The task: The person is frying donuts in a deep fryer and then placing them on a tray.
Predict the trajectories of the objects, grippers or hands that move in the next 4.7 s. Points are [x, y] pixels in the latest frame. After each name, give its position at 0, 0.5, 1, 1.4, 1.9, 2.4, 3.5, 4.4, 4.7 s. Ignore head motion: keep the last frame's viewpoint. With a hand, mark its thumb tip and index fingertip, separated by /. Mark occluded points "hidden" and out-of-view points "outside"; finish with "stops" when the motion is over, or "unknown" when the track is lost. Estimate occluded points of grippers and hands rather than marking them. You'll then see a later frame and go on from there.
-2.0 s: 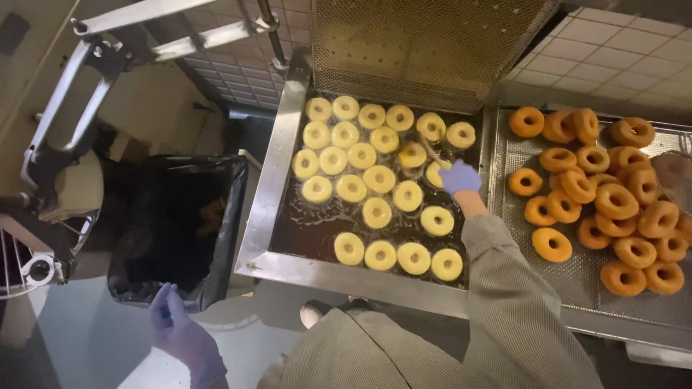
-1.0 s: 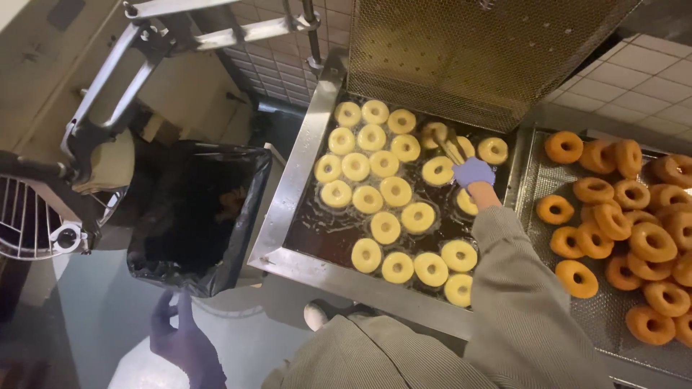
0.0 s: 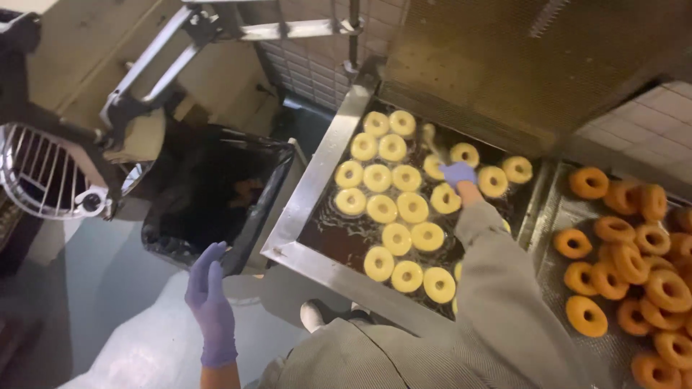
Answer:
metal tongs: [436, 149] [411, 144] [400, 140] [408, 164] [407, 178] [390, 180] [437, 235] [390, 244] [357, 234]
pale dough ring: [429, 135] [423, 157] [423, 157] [423, 157] [423, 157] [423, 157] hidden hidden hidden
pale dough ring: [401, 123] [400, 125] [453, 150] stops
pale dough ring: [375, 124] [375, 124] [375, 124] [369, 135] [342, 181] stops
left hand: [215, 266]/[216, 247] [194, 281]/[194, 263] [180, 294]/[183, 277] [174, 299]/[178, 281] [179, 289]/[184, 270] [169, 300]/[175, 281] [200, 259]/[206, 243] [203, 261]/[211, 244] [205, 261]/[212, 244]
right hand: [438, 165]/[452, 169] [417, 160]/[430, 161] [398, 144]/[404, 142] [408, 179]/[427, 175] [411, 198]/[428, 191] [394, 197]/[411, 192] [437, 256]/[451, 257] [392, 266]/[408, 257] [365, 258]/[382, 237]

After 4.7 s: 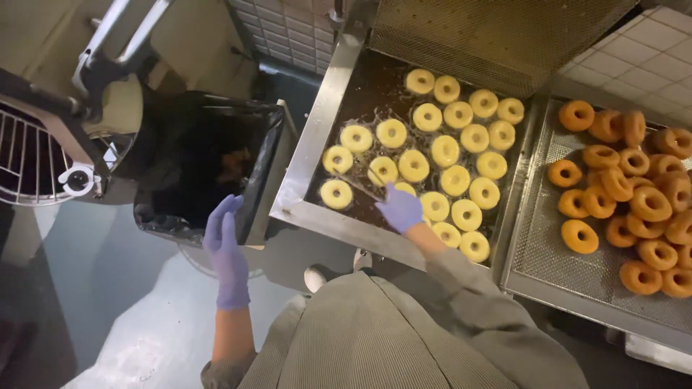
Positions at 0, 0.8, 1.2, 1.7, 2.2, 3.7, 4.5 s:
metal tongs: [365, 184] [363, 211] [395, 205] [428, 211] [462, 224] [427, 250] [374, 218]
pale dough ring: [336, 193] [350, 191] [384, 179] stops
pale dough ring: hidden [405, 192] [405, 192] [401, 186] [438, 196] [423, 184] [423, 184]
left hand: [228, 215]/[231, 198] [235, 208]/[240, 191] [248, 201]/[254, 185] [275, 187]/[281, 174] [291, 178]/[296, 177] [272, 198]/[279, 190] [249, 253]/[254, 239]
right hand: [376, 205]/[390, 183] [373, 236]/[387, 216] [399, 233]/[414, 221] [427, 237]/[447, 228] [454, 251]/[475, 245] [435, 268]/[450, 256] [391, 229]/[394, 215]

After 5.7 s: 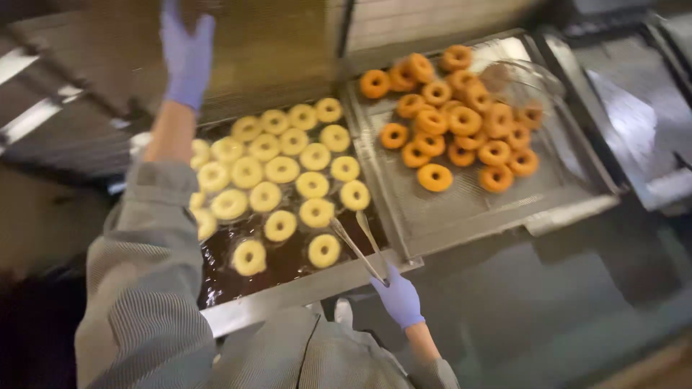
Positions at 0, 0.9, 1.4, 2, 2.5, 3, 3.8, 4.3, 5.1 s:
metal tongs: [362, 246] [562, 179] [571, 194] stops
perforated metal fryer lid: [238, 54] [262, 175] [267, 200] [268, 215] [294, 215] [294, 215] [294, 215] hidden hidden
left hand: [206, 20]/outside [189, 216]/[197, 236] [301, 316]/[302, 328] [315, 317]/[308, 322] [347, 339]/[342, 335] [497, 284]/[489, 279] [532, 245]/[525, 245] [602, 384]/[592, 388] outside
right hand: [374, 281]/[390, 262] [566, 209]/[581, 205] [531, 236]/[537, 226] [519, 369]/[522, 355] outside [609, 292]/[595, 279] [662, 183]/[633, 187] [668, 313]/[639, 317] outside/[500, 385]

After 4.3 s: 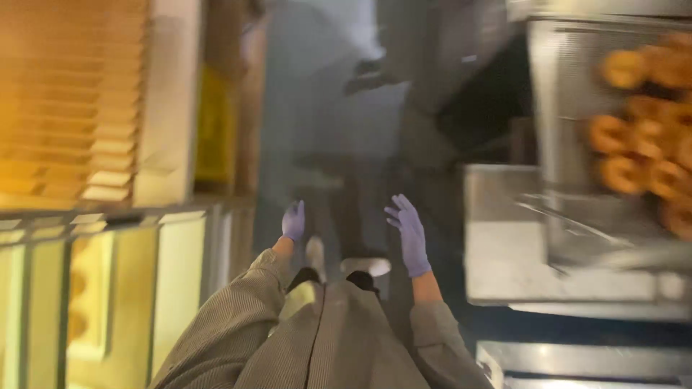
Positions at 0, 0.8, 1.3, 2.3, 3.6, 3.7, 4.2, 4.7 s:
white paper sheet: hidden hidden [231, 229] [339, 205] [498, 224] [495, 220] [517, 241] [479, 240]
rectangular tray: [530, 249] [530, 249] [530, 249] [530, 249] [530, 249] [530, 249] [504, 244] [482, 240]
left hand: [301, 198]/[294, 198] [229, 231]/[213, 237] [263, 246]/[260, 246] [415, 165]/[406, 164] [455, 164]/[443, 154] [459, 148]/[453, 139] [486, 212]/[496, 193] [441, 211]/[430, 226]
right hand: [405, 211]/[399, 195] [311, 132]/[318, 130] [264, 218]/[273, 208] [431, 271]/[425, 267] [609, 254]/[601, 256] [616, 253]/[607, 256] [658, 243]/[662, 245] [633, 248]/[633, 253]

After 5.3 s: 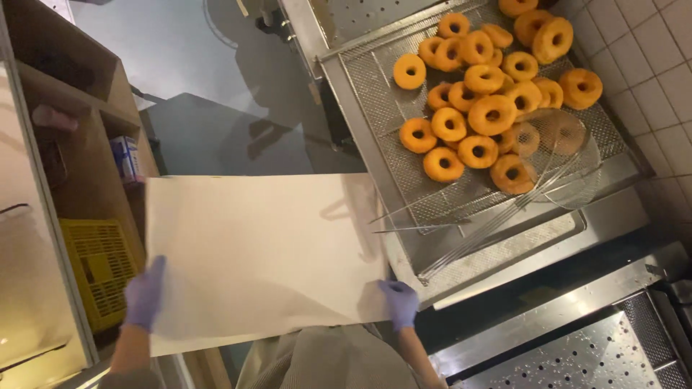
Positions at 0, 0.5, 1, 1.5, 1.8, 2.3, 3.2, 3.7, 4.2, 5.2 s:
metal tongs: [419, 218] [419, 218] [419, 218] [419, 218] [419, 218] [419, 212] [422, 207] [356, 133] [394, 113] [405, 171]
white paper sheet: [268, 257] [226, 179] [265, 149] [268, 147] [274, 153] [276, 156] [272, 158] [267, 161] [265, 160] [259, 161]
rectangular tray: [268, 257] [226, 179] [275, 154] [278, 152] [274, 153] [276, 156] [272, 158] [267, 161] [265, 160] [259, 161]
golden fried donut: [443, 164] [443, 164] [443, 164] [443, 164] [443, 164] [443, 164] [440, 169] [353, 90] [353, 73] [353, 73]
golden fried donut: [409, 71] [409, 71] [409, 71] [409, 71] [409, 71] [409, 71] [409, 71] [409, 71] [407, 75] [359, 102]
left hand: [164, 260]/[158, 277] [140, 188]/[142, 200] [181, 156]/[190, 176] [182, 158]/[188, 175] [175, 154]/[186, 169] [181, 150]/[185, 174] [175, 151]/[178, 168] [171, 149]/[174, 163] [168, 149]/[171, 166] [167, 149]/[169, 166]
right hand: [383, 282]/[388, 283] [332, 201]/[341, 202] [344, 156]/[360, 146] [319, 158]/[341, 141] [364, 197]/[359, 195] [373, 235]/[372, 228] [414, 226]/[403, 232] [358, 162]/[353, 165] [394, 124]/[382, 129] [410, 194]/[395, 199]

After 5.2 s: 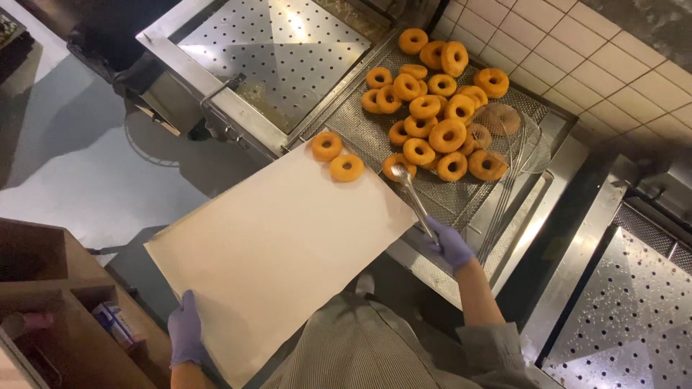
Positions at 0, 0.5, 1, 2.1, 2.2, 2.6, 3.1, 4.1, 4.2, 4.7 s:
metal tongs: [416, 203] [398, 224] [429, 198] [468, 204] [466, 210] [324, 218] [454, 188] [336, 237] [310, 236] [410, 194]
golden fried donut: [399, 168] [364, 190] stops
golden fried donut: [418, 151] [418, 151] [407, 162] [387, 209] stops
golden fried donut: [452, 166] [452, 166] [452, 166] [451, 167] [450, 172] [293, 195] [280, 170] stops
golden fried donut: [448, 135] [448, 135] [448, 135] [448, 135] [448, 135] [448, 135] [443, 143] [310, 188] stops
right hand: [432, 219]/[421, 229] [422, 238]/[422, 257] [442, 216]/[439, 228] [477, 222]/[468, 233] [473, 225]/[467, 237] [345, 231]/[337, 243] [451, 207]/[442, 215] [355, 244]/[350, 256] [338, 246]/[337, 256] [411, 228]/[405, 220]

